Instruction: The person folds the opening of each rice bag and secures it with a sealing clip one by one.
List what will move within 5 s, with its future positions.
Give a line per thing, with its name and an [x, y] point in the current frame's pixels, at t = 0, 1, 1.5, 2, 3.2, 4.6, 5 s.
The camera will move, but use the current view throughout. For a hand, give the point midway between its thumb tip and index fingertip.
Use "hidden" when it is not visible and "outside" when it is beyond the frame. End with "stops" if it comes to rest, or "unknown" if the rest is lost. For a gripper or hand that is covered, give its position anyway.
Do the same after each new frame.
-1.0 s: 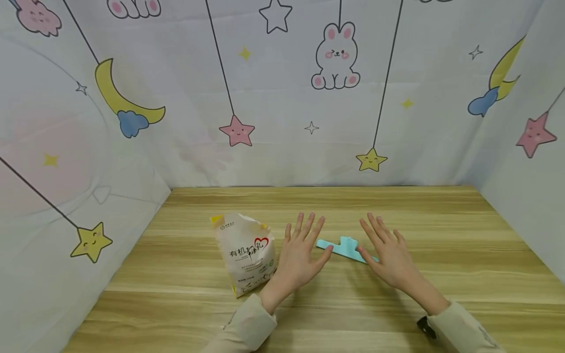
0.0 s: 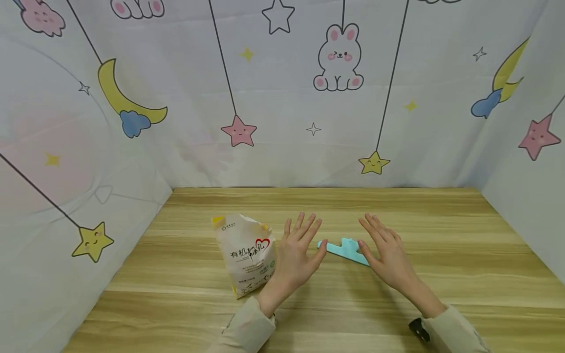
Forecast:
left hand: [319, 229] [311, 225] [305, 224] [298, 222] [267, 208] [248, 204] [247, 205]
right hand: [354, 230] [346, 231] [344, 229] [339, 230] [331, 229] [300, 222] [288, 224]

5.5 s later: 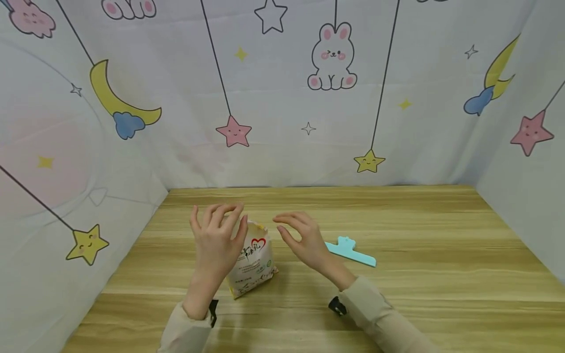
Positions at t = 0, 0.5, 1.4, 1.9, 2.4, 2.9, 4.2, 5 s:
left hand: [241, 211] [242, 214] [242, 216] [243, 220] [243, 223] [242, 224] [238, 223] [233, 223]
right hand: [271, 223] [265, 224] [251, 223] [248, 222] [247, 223] [248, 223] [247, 225] [252, 229]

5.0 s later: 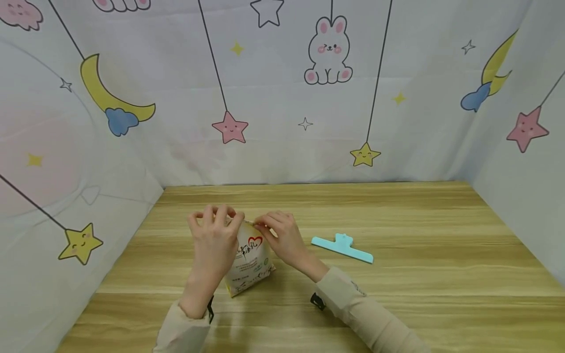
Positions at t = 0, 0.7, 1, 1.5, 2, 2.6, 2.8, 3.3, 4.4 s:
right hand: [250, 225] [251, 224] [251, 224] [253, 223] [252, 225] [252, 224] [252, 224] [254, 225] [263, 228]

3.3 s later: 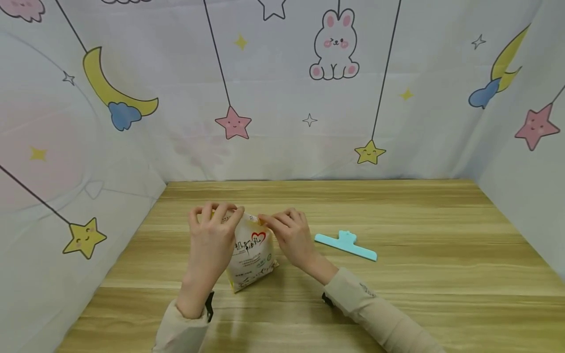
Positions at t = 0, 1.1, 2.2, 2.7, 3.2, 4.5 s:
right hand: [258, 221] [267, 224] [281, 230] [285, 234] [295, 234] [314, 234]

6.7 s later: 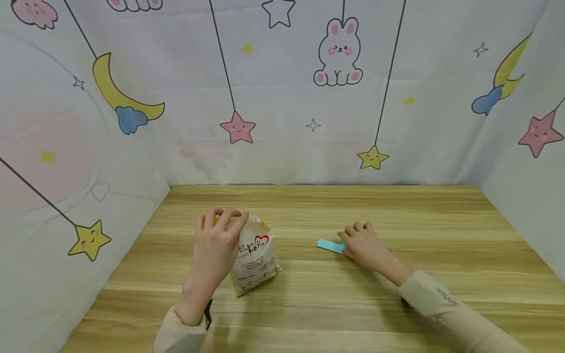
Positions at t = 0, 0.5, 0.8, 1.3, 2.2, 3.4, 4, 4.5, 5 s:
turquoise sealing clip: [338, 248] [340, 248] [340, 246] [338, 246] [337, 245] [331, 237] [329, 231] [323, 228] [322, 225]
right hand: [335, 242] [336, 240] [338, 243] [339, 245] [338, 242] [330, 239] [325, 234] [320, 231] [319, 228]

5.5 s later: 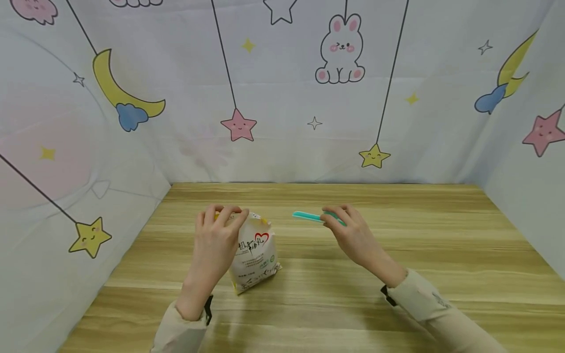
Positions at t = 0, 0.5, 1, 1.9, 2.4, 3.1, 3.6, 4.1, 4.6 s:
turquoise sealing clip: [320, 219] [316, 218] [312, 218] [303, 215] [298, 212] [291, 210] [284, 210] [276, 210] [273, 210]
right hand: [317, 222] [313, 216] [309, 216] [301, 211] [296, 210] [289, 208] [281, 209] [274, 209] [272, 207]

